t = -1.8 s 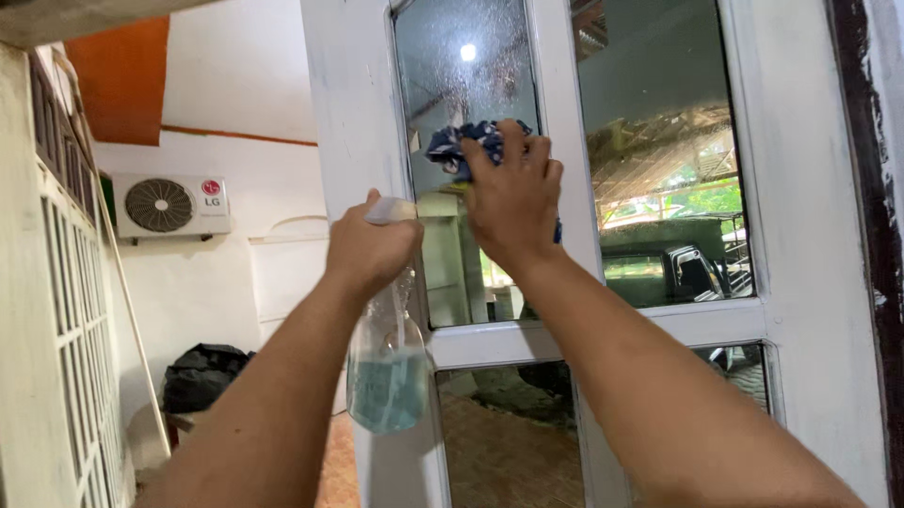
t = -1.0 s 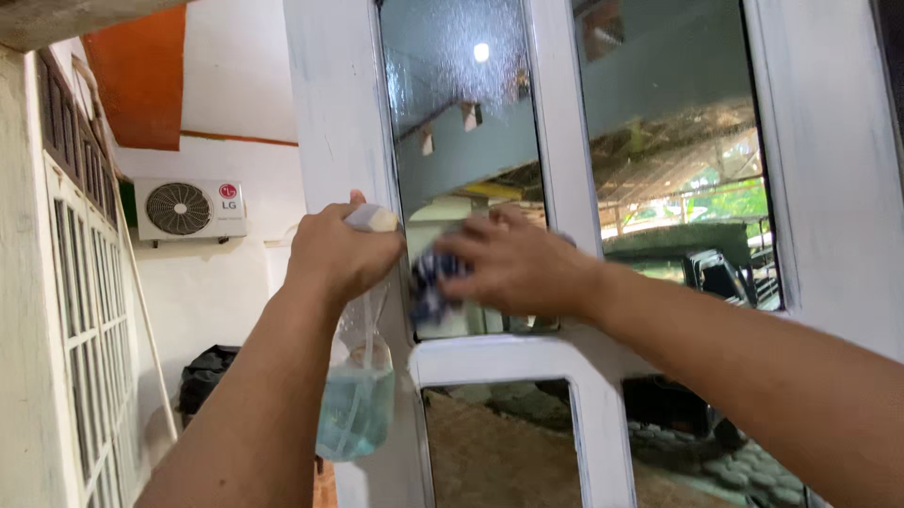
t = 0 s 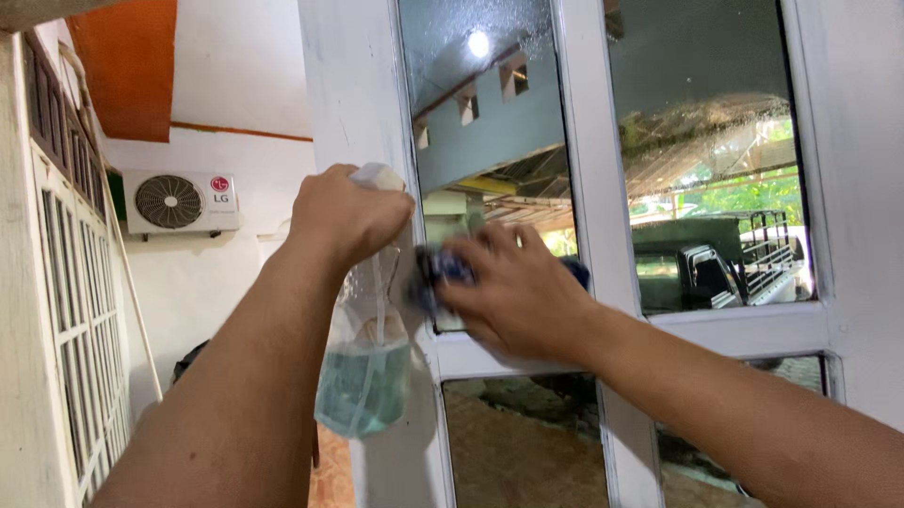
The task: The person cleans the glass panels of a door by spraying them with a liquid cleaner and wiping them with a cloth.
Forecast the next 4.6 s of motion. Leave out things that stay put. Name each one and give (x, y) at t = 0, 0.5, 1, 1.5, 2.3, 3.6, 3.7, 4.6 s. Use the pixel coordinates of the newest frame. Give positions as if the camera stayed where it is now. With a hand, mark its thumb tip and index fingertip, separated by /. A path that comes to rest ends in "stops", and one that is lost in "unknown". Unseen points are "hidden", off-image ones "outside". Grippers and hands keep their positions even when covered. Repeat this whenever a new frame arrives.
clear spray bottle with blue liquid: (364, 313) (365, 322) (362, 312) (379, 230) (383, 216) (375, 233) (381, 232) (369, 258)
blue and white patterned cloth: (466, 277) (462, 246) (589, 294) (557, 90) outside (454, 18) (466, 96) (473, 164)
left hand: (393, 204)/(366, 198) (401, 219)/(363, 201) (393, 213)/(365, 186) (406, 126)/(374, 113) (403, 92)/(370, 71) (395, 114)/(386, 126) (392, 115)/(390, 130) (392, 141)/(381, 149)
right hand: (460, 307)/(450, 286) (431, 290)/(433, 266) (566, 320)/(563, 300) (516, 95)/(530, 79) outside (426, 43)/(429, 27) (434, 144)/(430, 121) (477, 180)/(439, 178)

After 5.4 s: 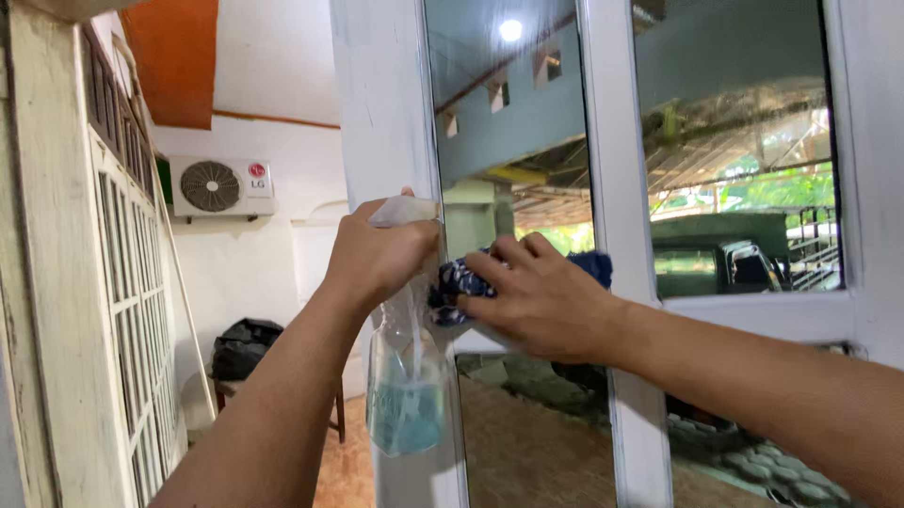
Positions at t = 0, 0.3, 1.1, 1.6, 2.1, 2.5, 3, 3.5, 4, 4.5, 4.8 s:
clear spray bottle with blue liquid: (404, 339) (403, 346) (414, 339) (433, 285) (422, 285) (416, 327) (450, 378) (564, 401) (641, 395) (597, 345) (608, 306)
blue and white patterned cloth: (494, 284) (524, 51) (504, 239) (543, 2) (468, 59) (502, 284) (545, 306) (681, 143) (695, 92) (775, 300) (809, 198)
left hand: (430, 228)/(425, 228) (429, 232)/(422, 237) (432, 228)/(420, 225) (449, 166)/(423, 151) (446, 173)/(432, 173) (439, 209)/(420, 193) (475, 256)/(466, 254) (577, 270)/(565, 273) (657, 252)/(631, 244) (621, 209)/(576, 191) (635, 180)/(613, 179)
right hand: (484, 327)/(468, 301) (503, 62)/(495, 55) (506, 273)/(487, 259) (550, 13)/outside (448, 73)/(437, 47) (507, 302)/(479, 300) (530, 334)/(508, 306) (662, 156)/(659, 126) (680, 99)/(676, 77) (741, 341)/(720, 305) (756, 220)/(769, 183)

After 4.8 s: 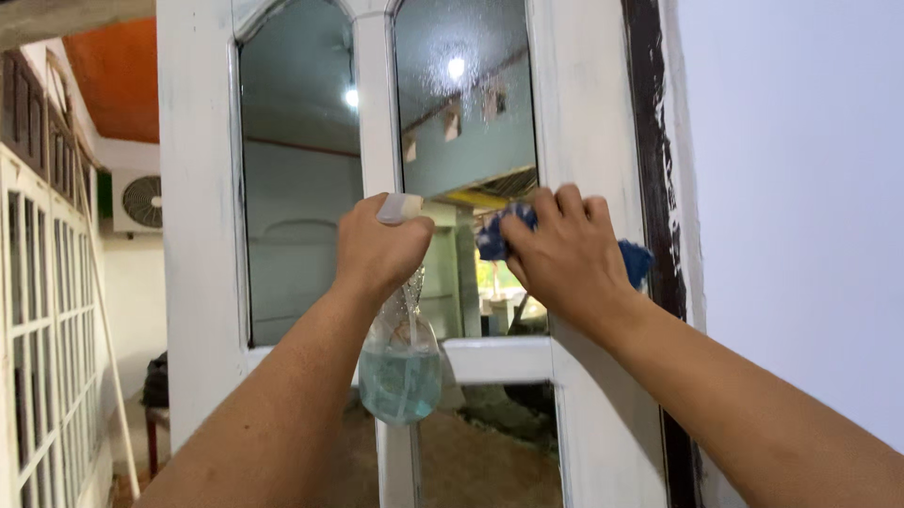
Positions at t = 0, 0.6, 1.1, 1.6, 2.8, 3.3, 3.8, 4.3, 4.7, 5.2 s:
clear spray bottle with blue liquid: (401, 322) (374, 213) (380, 239) (379, 278) (388, 234) (410, 265) (405, 313) (391, 299) (398, 300) (376, 327)
blue and white patterned cloth: (544, 243) (515, 43) (466, 9) (452, 149) (430, 34) (490, 45) (491, 308) (485, 74) (460, 23) (467, 288)
left hand: (417, 226)/(414, 223) (394, 119)/(395, 135) (397, 131)/(401, 150) (384, 170)/(391, 179) (396, 134)/(396, 148) (408, 154)/(409, 164) (393, 202)/(394, 211) (394, 190)/(402, 205) (402, 186)/(409, 199) (373, 214)/(390, 220)
right hand: (513, 257)/(517, 230) (512, 58)/(505, 23) (452, 10)/outside (418, 165)/(413, 143) (411, 36)/(406, 14) (470, 55)/(470, 33) (453, 348)/(455, 323) (474, 92)/(473, 65) (441, 41)/(434, 14) (436, 323)/(434, 304)

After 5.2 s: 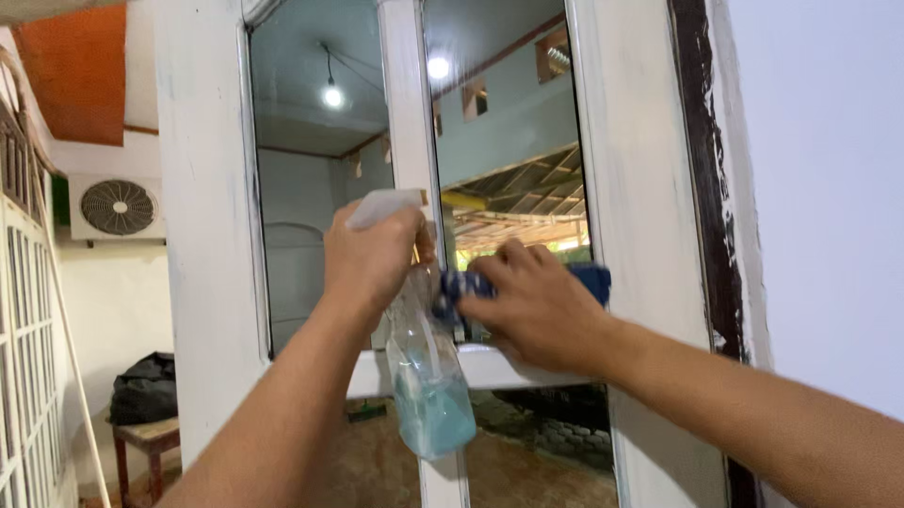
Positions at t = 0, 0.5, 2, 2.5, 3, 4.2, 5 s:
clear spray bottle with blue liquid: (421, 339) (429, 365) (406, 219) (406, 229) (406, 291) outside outside
blue and white patterned cloth: (506, 292) (495, 137) (604, 38) outside (515, 272) outside outside
left hand: (414, 218)/(429, 223) (438, 242)/(447, 257) (422, 99)/(417, 114) (415, 103)/(420, 131) (396, 157)/(417, 160) outside outside
right hand: (474, 330)/(472, 311) (465, 158)/(468, 134) (560, 20)/(566, 23) outside (492, 311)/(470, 284) (642, 505)/(638, 478) outside/(509, 507)

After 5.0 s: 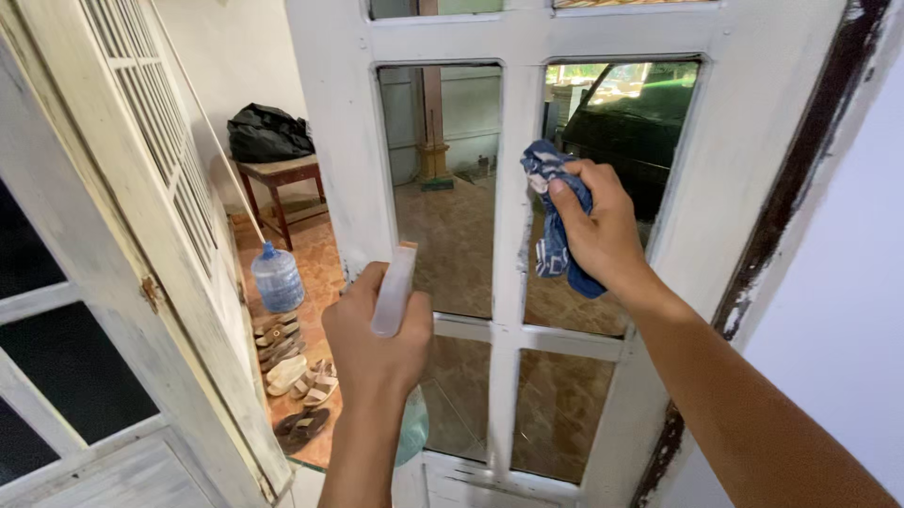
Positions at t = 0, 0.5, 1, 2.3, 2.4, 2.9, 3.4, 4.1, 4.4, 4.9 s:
clear spray bottle with blue liquid: (400, 367) (380, 350) (338, 321) (384, 221) (383, 217) (381, 228) (371, 226) (375, 236) (373, 241) (366, 251)
blue and white patterned cloth: (559, 214) (449, 119) (437, 188) (448, 175) (447, 117) (439, 141) (437, 285) (461, 97) (429, 110) (456, 264)
left hand: (414, 297)/(407, 290) (380, 274)/(376, 271) (352, 245)/(352, 233) (397, 146)/(386, 135) (397, 148)/(385, 139) (396, 155)/(382, 138) (381, 153)/(370, 137) (379, 161)/(376, 153) (375, 157)/(358, 151) (375, 187)/(376, 170)
right hand: (554, 185)/(560, 175) (470, 126)/(458, 91) (469, 213)/(434, 189) (460, 188)/(437, 162) (470, 145)/(440, 113) (444, 150)/(426, 128) (435, 295)/(418, 277) (463, 111)/(468, 77) (434, 109)/(416, 89) (481, 287)/(445, 265)

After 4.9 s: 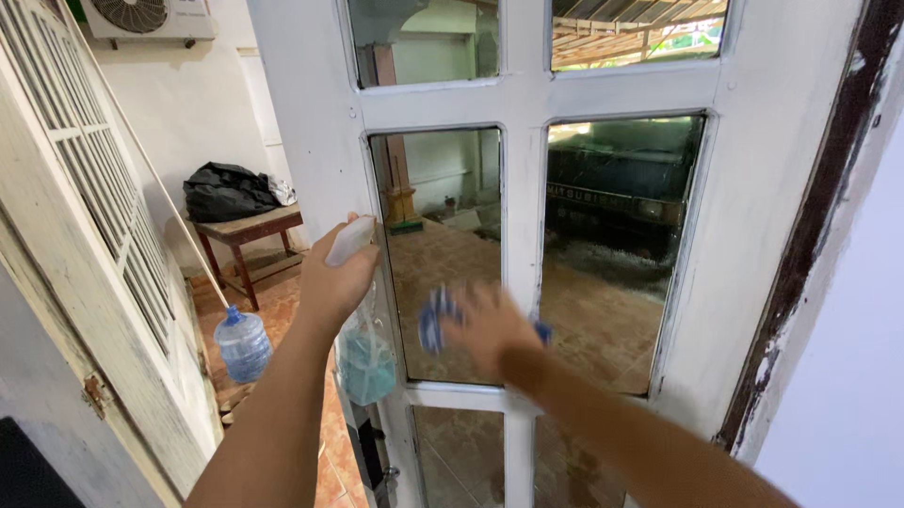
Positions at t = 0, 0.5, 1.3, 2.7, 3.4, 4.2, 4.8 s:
clear spray bottle with blue liquid: (363, 322) (365, 325) (376, 339) (376, 335) (394, 365) (389, 386) (459, 355)
blue and white patterned cloth: (460, 322) (427, 167) (431, 235) (406, 163) (472, 371) (454, 367) (536, 164)
left hand: (370, 249)/(369, 229) (370, 249)/(372, 232) (383, 268)/(382, 247) (375, 253)/(374, 242) (397, 290)/(398, 279) (394, 322)/(392, 301) (471, 288)/(467, 278)
right hand: (491, 346)/(449, 324) (442, 181)/(409, 153) (431, 256)/(405, 227) (417, 174)/(381, 139) (474, 379)/(452, 368) (446, 369)/(433, 365) (542, 175)/(530, 150)

